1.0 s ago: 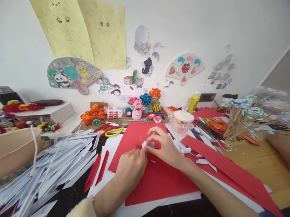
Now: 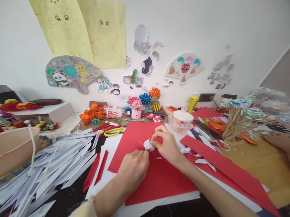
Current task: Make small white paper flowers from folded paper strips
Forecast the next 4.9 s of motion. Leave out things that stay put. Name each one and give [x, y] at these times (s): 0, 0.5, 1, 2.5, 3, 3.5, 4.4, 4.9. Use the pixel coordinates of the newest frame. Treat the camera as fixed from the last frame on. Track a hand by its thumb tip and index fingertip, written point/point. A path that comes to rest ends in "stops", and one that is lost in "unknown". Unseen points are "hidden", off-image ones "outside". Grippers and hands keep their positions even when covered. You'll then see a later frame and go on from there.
white and red paper flower: [149, 145] [146, 141] [148, 138] [145, 146] [145, 148] [145, 147] [146, 148] [143, 146]
left hand: [144, 156]/[143, 166] [139, 147]/[139, 153] [147, 150]/[144, 149] [143, 150]/[142, 148] [143, 151]/[142, 149] [145, 150]/[140, 149] [144, 152]/[141, 153] [143, 149]/[144, 147]
right hand: [152, 141]/[153, 143] [150, 139]/[149, 128] [153, 143]/[148, 126] [145, 151]/[142, 144] [146, 151]/[143, 144] [147, 149]/[141, 140] [145, 152]/[143, 148] [146, 154]/[145, 138]

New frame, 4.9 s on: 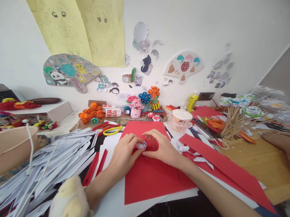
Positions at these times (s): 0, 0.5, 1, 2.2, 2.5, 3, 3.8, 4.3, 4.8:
left hand: [142, 148]/[143, 146] [140, 144]/[140, 147] [137, 143]/[137, 147] [140, 143]/[138, 147] [139, 143]/[139, 148] [138, 142]/[138, 147] [140, 147]/[142, 143] [140, 148]/[142, 143] [145, 151]/[147, 146]
right hand: [145, 152]/[144, 137] [147, 151]/[147, 152] [147, 153]/[149, 160] [148, 148]/[150, 154] [145, 151]/[148, 153] [147, 152]/[147, 157] [146, 146]/[142, 139] [144, 151]/[143, 148] [145, 150]/[149, 150]

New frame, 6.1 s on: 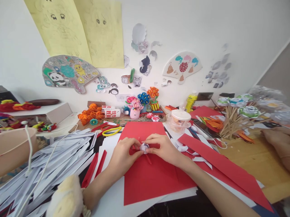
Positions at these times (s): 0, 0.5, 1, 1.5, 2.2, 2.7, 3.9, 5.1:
white and red paper flower: [145, 148] [148, 142] [142, 142] [143, 143] [142, 143] [146, 142] [145, 148] [145, 145]
left hand: [142, 152]/[141, 150] [147, 150]/[144, 139] [140, 145]/[140, 138] [143, 147]/[142, 141] [142, 144]/[142, 141] [138, 146]/[145, 140] [143, 150]/[140, 151] [144, 154]/[141, 153]
right hand: [145, 151]/[142, 147] [148, 146]/[155, 147] [148, 143]/[145, 138] [149, 144]/[145, 144] [147, 146]/[145, 141] [150, 142]/[147, 143] [144, 151]/[143, 146] [146, 148]/[144, 142]

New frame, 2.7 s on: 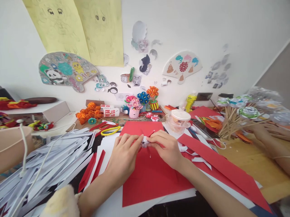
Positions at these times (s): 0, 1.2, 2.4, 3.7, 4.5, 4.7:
white and red paper flower: [145, 142] [144, 148] [145, 145] [144, 142] stops
left hand: [137, 146]/[144, 140] [142, 150]/[139, 151] [144, 155]/[140, 153] [141, 155]/[144, 154] stops
right hand: [149, 142]/[146, 143] [143, 151]/[143, 146] [146, 148]/[144, 142] [148, 151]/[149, 155] stops

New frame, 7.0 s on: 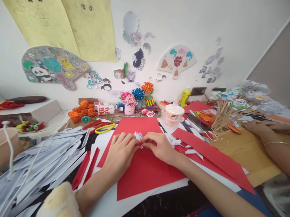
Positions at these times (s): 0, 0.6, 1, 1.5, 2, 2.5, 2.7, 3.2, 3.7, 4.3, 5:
white and red paper flower: [139, 138] [137, 139] [137, 139] [137, 142] [138, 142] [138, 142] [138, 142] [137, 142] [138, 145] [138, 145] [135, 141]
left hand: [137, 144]/[138, 146] [137, 142]/[136, 147] [136, 141]/[135, 147] [133, 138]/[132, 144] [136, 140]/[135, 146] [137, 140]/[135, 146] [138, 144]/[135, 147] [137, 145]/[136, 148] [135, 145]/[135, 150] [136, 140]/[135, 147] [133, 139]/[134, 142]
right hand: [143, 143]/[143, 146] [139, 154]/[144, 147] [143, 149]/[147, 156] [143, 151]/[145, 159] [141, 149]/[143, 155] [143, 148]/[146, 156] [142, 148]/[147, 156] [142, 148]/[147, 157] [140, 153]/[145, 160] [141, 153]/[145, 161] [143, 145]/[145, 142]

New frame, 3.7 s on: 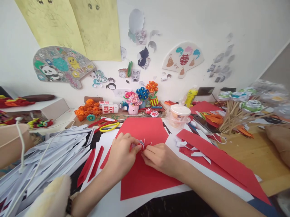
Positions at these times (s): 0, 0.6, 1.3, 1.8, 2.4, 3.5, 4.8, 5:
white and red paper flower: [142, 145] [142, 145] [139, 141] [134, 140] [135, 139] [141, 138] [137, 134] [137, 134]
left hand: [139, 145]/[139, 150] [140, 140]/[140, 147] [137, 139]/[138, 141] [141, 151]/[136, 153] [139, 147]/[137, 151] [140, 148]/[143, 148] [137, 145]/[137, 150] [134, 143]/[132, 151]
right hand: [144, 153]/[149, 160] [145, 153]/[149, 161] [147, 146]/[149, 142] [144, 150]/[145, 151] [144, 147]/[144, 150] [146, 146]/[145, 146] [143, 144]/[145, 149] [141, 143]/[145, 150]

